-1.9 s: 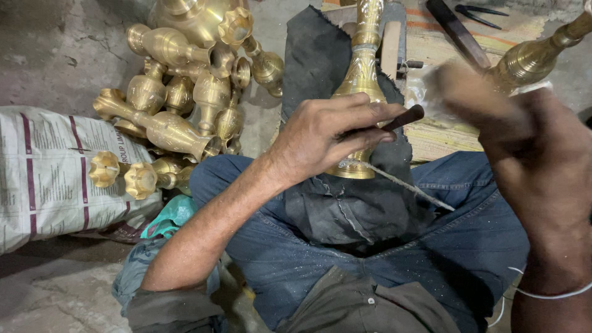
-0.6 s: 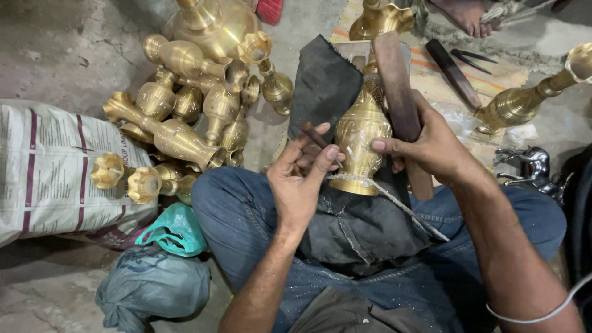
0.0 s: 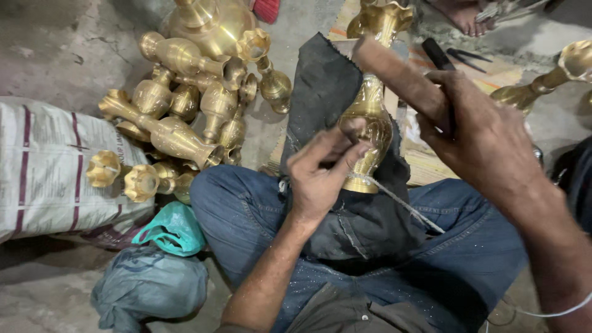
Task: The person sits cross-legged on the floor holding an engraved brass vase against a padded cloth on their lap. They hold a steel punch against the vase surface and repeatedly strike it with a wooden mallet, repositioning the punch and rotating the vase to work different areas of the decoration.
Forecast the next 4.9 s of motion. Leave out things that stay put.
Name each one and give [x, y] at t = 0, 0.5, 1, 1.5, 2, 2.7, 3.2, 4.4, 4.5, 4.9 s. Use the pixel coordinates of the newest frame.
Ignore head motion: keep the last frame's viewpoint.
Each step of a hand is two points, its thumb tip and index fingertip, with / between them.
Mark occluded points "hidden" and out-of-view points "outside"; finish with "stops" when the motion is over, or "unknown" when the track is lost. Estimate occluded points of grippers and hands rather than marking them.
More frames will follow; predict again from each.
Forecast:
steel punch: [356, 131] [364, 133] [366, 139] stops
wooden mallet bar: [407, 85] [415, 85] [411, 103] [422, 100] [428, 82] [435, 85] [421, 109] [426, 116] [426, 117] [463, 66]
left hand: [364, 148]/[356, 123] [371, 151]/[364, 133] [373, 152]/[363, 136] [371, 150]/[362, 134] [369, 154]/[360, 129] [368, 153]/[363, 125] [370, 154]/[365, 137] [370, 161]/[365, 129] stops
right hand: [420, 123]/[436, 81] [453, 109]/[459, 74] [470, 107]/[471, 80] [466, 111]/[467, 80] [464, 113]/[468, 81] [484, 120]/[478, 91] [475, 123]/[485, 102] [476, 104]/[485, 100] [484, 116]/[484, 98] [466, 116]/[471, 96]

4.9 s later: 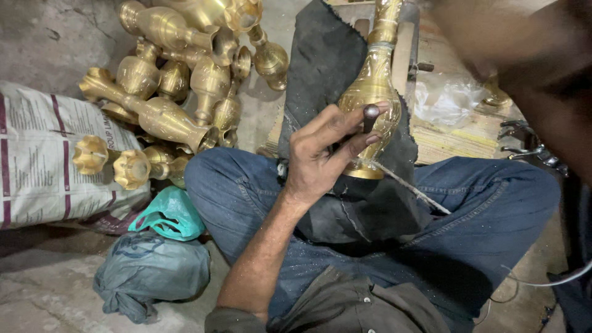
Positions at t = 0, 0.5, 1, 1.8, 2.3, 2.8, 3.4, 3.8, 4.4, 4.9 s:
steel punch: [369, 118] [369, 122] hidden hidden hidden [347, 132] hidden hidden hidden [320, 118]
wooden mallet bar: [481, 32] [436, 90] [420, 108] [411, 98] [408, 111] [479, 33] [406, 116] [409, 115] [417, 108] [405, 71]
left hand: [371, 141]/[367, 110] [369, 143]/[368, 114] [365, 143]/[364, 129] [363, 143]/[353, 122] [362, 144]/[352, 125] [365, 142]/[354, 119] [359, 144]/[353, 125] [360, 145]/[355, 125] [353, 148]/[353, 135] [330, 124]/[320, 96]
right hand: [480, 90]/[488, 67] [470, 106]/[477, 78] [473, 115]/[484, 87] [470, 97]/[476, 63] [467, 108]/[481, 76] [468, 90]/[488, 62] [478, 116]/[480, 85] [476, 113]/[482, 86] [462, 112]/[476, 77] [382, 120]/[402, 72]

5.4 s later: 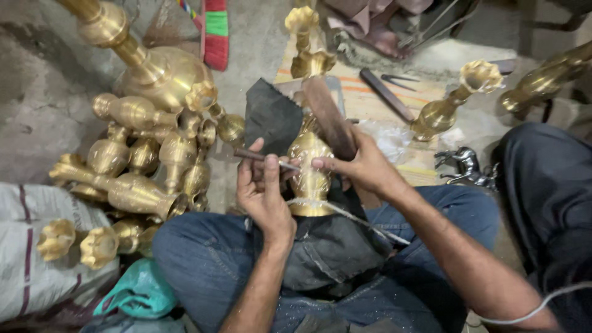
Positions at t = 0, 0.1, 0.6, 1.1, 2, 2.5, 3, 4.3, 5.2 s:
steel punch: [266, 160] [269, 161] [290, 160] [285, 158] [329, 168] [321, 179] [337, 172] [328, 174] [323, 177]
wooden mallet bar: [335, 130] [335, 131] [338, 134] [344, 129] [385, 149] [388, 163] [421, 149] [402, 156] [392, 160]
left hand: [271, 159]/[262, 141] [275, 161]/[265, 143] [298, 169]/[291, 146] [296, 168]/[288, 143] [329, 191]/[331, 161] [333, 192]/[336, 165] [333, 193]/[337, 163] [333, 189]/[336, 162] [334, 188]/[334, 171]
right hand: [315, 165]/[326, 127] [316, 164]/[326, 125] [320, 167]/[327, 132] [322, 167]/[334, 130] [399, 163]/[407, 136] [420, 170]/[429, 149] [405, 167]/[421, 140] [419, 163]/[436, 147] [425, 170]/[430, 140]

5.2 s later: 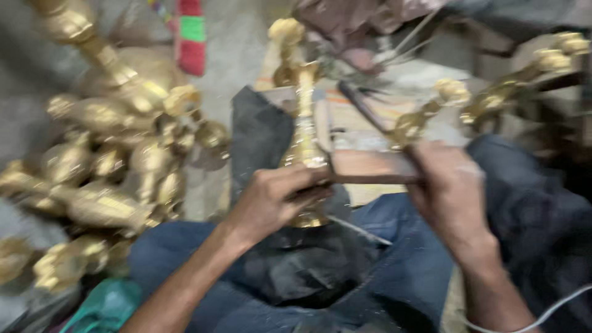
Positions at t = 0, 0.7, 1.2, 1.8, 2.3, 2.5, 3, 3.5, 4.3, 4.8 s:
steel punch: [314, 183] [330, 181] [334, 182] [333, 181] [331, 187] [332, 187] [333, 177] [329, 179] [332, 175] [335, 174]
wooden mallet bar: [377, 166] [391, 166] [409, 157] [431, 139] [392, 171] [393, 172] [387, 158] [425, 149] [416, 159] [439, 151]
left hand: [326, 194]/[326, 177] [331, 198]/[337, 172] [328, 201]/[334, 174] [327, 201]/[332, 174] [327, 204]/[336, 174] [325, 204]/[333, 176] [323, 197]/[329, 172] [322, 199]/[329, 169] [324, 195]/[332, 167] [325, 193]/[334, 166]
right hand: [408, 176]/[412, 147] [406, 170]/[420, 161] [397, 170]/[414, 160] [410, 171]/[423, 161] [408, 174]/[421, 169] [412, 177]/[420, 171] [391, 171]/[404, 154] [397, 163]/[411, 167] [407, 175]/[416, 166] [409, 167]/[419, 166]

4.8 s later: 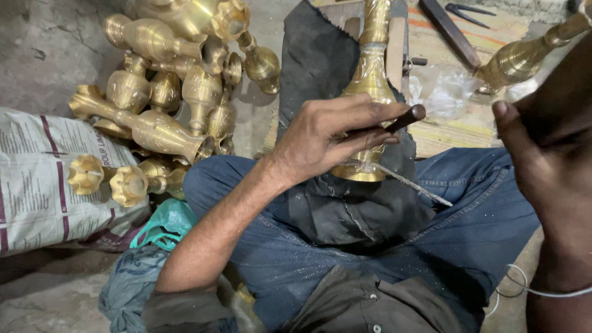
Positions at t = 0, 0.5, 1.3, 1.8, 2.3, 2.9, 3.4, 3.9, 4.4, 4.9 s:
engraved brass vase: [368, 81] [368, 81] [368, 81] [368, 81] [368, 81] [368, 81] [368, 81] [368, 81] [368, 81] [362, 100]
steel punch: [401, 120] [406, 122] [411, 124] [416, 125] [417, 125] [419, 129] [419, 130] [414, 133] [386, 130] [321, 129]
wooden mallet bar: [560, 97] [493, 107] [561, 124] [561, 126] [551, 129] [561, 131] [514, 125] [551, 136] [457, 126] [380, 94]
left hand: [385, 143]/[403, 110] [390, 147]/[409, 107] [393, 145]/[417, 112] [396, 146]/[424, 115] [397, 145]/[426, 112] [398, 146]/[430, 118] [397, 147]/[431, 118] [393, 148]/[427, 120] [376, 148]/[402, 115] [321, 136]/[316, 125]
right hand: [504, 117]/[520, 117] [493, 127]/[519, 122] [517, 129]/[531, 127] [523, 128]/[534, 125] [521, 124]/[524, 127] [529, 116]/[536, 116] [504, 136]/[521, 130] [508, 141]/[522, 141] [482, 121]/[504, 113] [364, 148]/[395, 73]

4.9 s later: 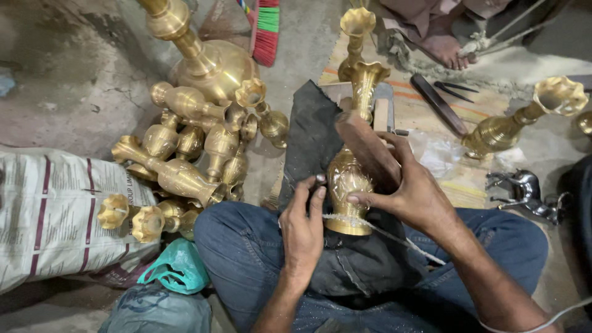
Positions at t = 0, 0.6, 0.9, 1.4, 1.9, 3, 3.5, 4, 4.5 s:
engraved brass vase: [352, 162] [350, 166] [354, 155] [353, 156] [368, 154] stops
steel punch: [320, 182] [315, 176] [328, 173] [323, 179] [361, 180] hidden hidden [348, 182] hidden
wooden mallet bar: [372, 155] [379, 145] [394, 156] [391, 155] [417, 132] [394, 170] [400, 170] [436, 138] [404, 159]
left hand: [319, 189]/[316, 179] [320, 186]/[319, 175] [326, 184]/[327, 169] [324, 186]/[321, 172] [366, 195]/[362, 169] [350, 194]/[340, 183] [353, 192]/[343, 184] [358, 193]/[347, 176] [357, 193]/[348, 181]
right hand: [357, 201]/[385, 138] [362, 195]/[391, 142] [372, 185]/[377, 138] [370, 189]/[376, 146] [417, 168]/[436, 133] [454, 161]/[456, 139] [464, 158]/[462, 137] [442, 163]/[458, 132] [452, 169]/[457, 139]

